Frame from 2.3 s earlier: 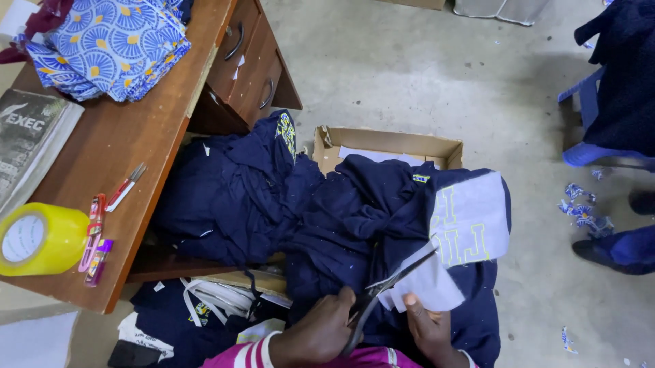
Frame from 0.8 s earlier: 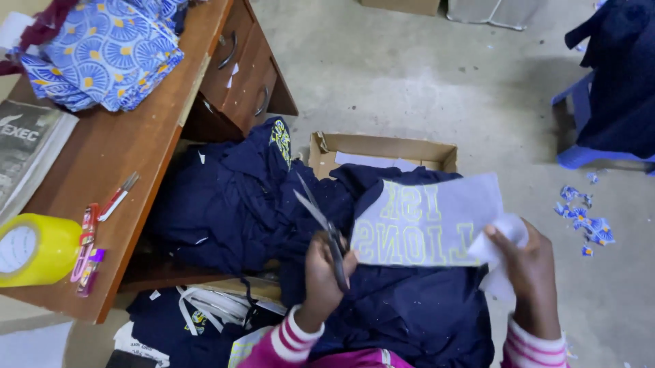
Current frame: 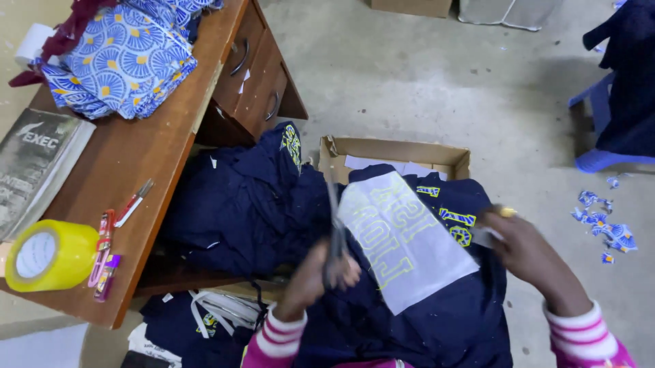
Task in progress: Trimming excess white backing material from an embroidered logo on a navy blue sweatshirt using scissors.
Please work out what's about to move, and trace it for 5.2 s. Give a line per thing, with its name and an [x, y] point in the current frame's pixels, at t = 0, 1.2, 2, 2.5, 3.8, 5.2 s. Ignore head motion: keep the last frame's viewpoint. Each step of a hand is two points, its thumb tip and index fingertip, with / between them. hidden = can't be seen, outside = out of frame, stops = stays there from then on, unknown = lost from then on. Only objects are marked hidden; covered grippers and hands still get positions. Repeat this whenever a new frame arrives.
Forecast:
large black-handled scissors: [336, 230] [306, 199] [322, 200] [406, 128] [380, 301] [391, 278]
navy sweatshirt with white logo backing: [384, 240] [404, 234] [389, 229] [383, 219] [399, 206] [389, 220]
white backing offcut: hidden hidden hidden hidden [468, 230] [445, 273]
left hand: [335, 241]/[346, 257] [343, 235]/[329, 225] [346, 230]/[332, 221] [390, 164]/[377, 155] [364, 338]/[354, 320] [376, 305]/[367, 297]
right hand: [494, 240]/[479, 227] [436, 235]/[435, 232] [426, 223]/[435, 226] [416, 261]/[413, 258] [445, 241]/[441, 234] [418, 296]/[424, 298]

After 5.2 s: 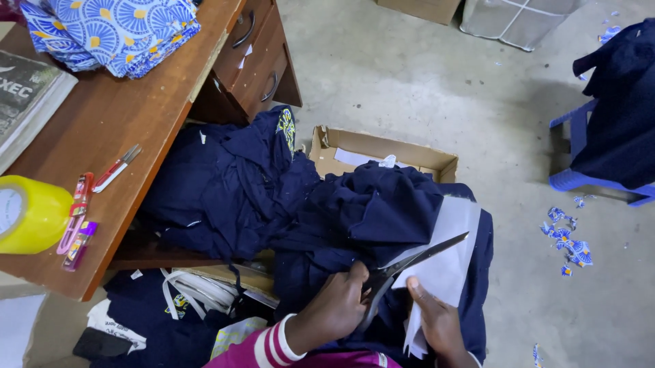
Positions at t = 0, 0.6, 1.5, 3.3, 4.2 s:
large black-handled scissors: [391, 271] [389, 275] [406, 192] [320, 198] [374, 347]
navy sweatshirt with white logo backing: [389, 215] [382, 217] [367, 199] [223, 258] [223, 258]
navy sweatshirt with ISK LIONS lettering: [466, 276] [466, 276] [466, 276] [466, 276] [405, 252]
white backing offcut: [438, 271] [442, 264] [408, 274] [409, 156] hidden
left hand: [374, 296]/[366, 288] [359, 305]/[355, 287] [397, 226]/[379, 198] [322, 217]/[310, 209] [319, 342]/[332, 322]
right hand: [410, 291]/[416, 294] [430, 271]/[423, 271] [415, 267]/[418, 280] [449, 143]/[441, 147] [494, 236]/[482, 235]

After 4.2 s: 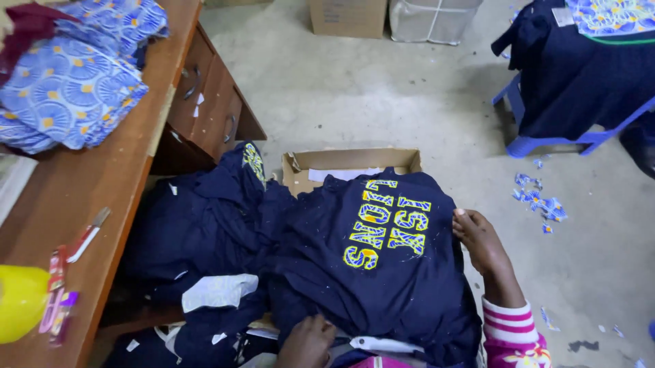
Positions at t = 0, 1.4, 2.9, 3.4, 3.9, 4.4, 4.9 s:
navy sweatshirt with ISK LIONS lettering: [384, 245] hidden [434, 131] [442, 139] [498, 102] [523, 156] [526, 145]
red and white thread snips: [88, 235] [88, 235] [418, 244] [417, 245] [412, 258] [441, 295] [445, 282]
left hand: [327, 356]/[335, 333] [62, 285]/[55, 284] [405, 250]/[415, 232] [406, 251]/[418, 232] [427, 266]/[428, 228] [435, 294]/[457, 276] [430, 274]/[464, 255]

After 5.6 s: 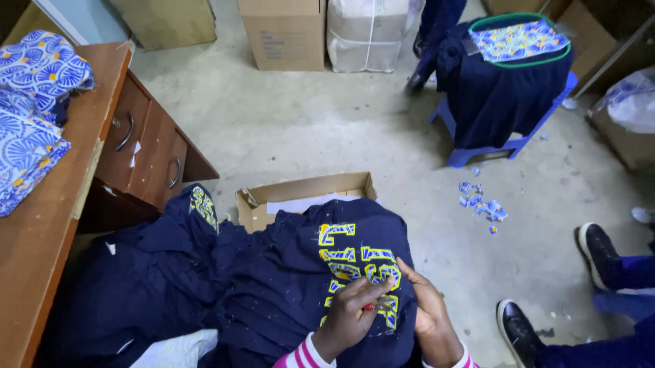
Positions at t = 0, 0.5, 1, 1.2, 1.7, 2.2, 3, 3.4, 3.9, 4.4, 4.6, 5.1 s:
red and white thread snips: [377, 305] [368, 299] [371, 278] [377, 276] [387, 271] [385, 275] [370, 276] [394, 315] [371, 280] stops
left hand: [375, 299]/[392, 280] [374, 296]/[382, 274] [375, 288]/[374, 259] [377, 283]/[382, 261] [381, 279]/[388, 263] [385, 281]/[388, 263] [371, 284]/[380, 268] [393, 320]/[399, 303] [363, 284]/[362, 267] [359, 287]/[359, 269] stops
right hand: [393, 262]/[367, 267] [392, 258]/[367, 262] [397, 253]/[381, 251] [399, 255]/[387, 252] [401, 257]/[396, 249] [403, 258]/[405, 250] [407, 256]/[394, 252] [394, 271]/[382, 262] [386, 283]/[382, 265] stops

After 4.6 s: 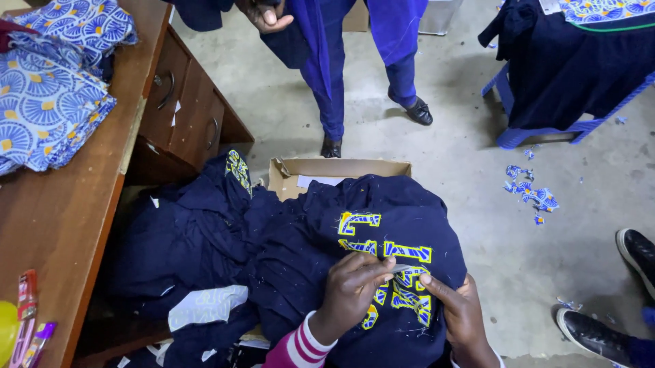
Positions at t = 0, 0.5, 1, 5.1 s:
red and white thread snips: [399, 270] [401, 269] [391, 270] [385, 270]
right hand: [420, 276]/[417, 254] [421, 276]/[419, 254] [436, 277]/[436, 262] unknown

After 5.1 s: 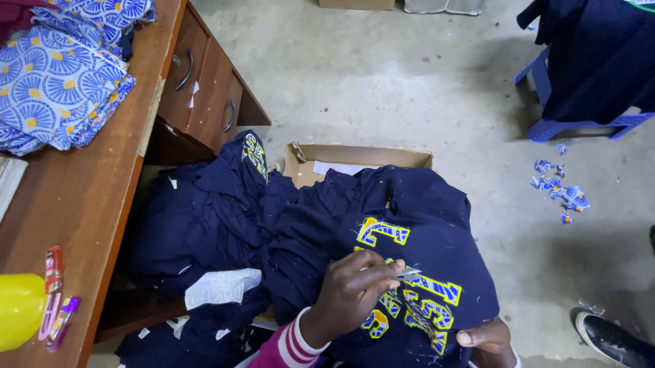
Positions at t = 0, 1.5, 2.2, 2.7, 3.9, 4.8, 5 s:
red and white thread snips: [403, 274] [357, 293] [386, 275] [384, 275] [381, 280] [376, 276] [376, 276]
left hand: [397, 277]/[402, 263] [386, 282]/[378, 290] [375, 281]/[380, 257] [367, 276]/[380, 263] stops

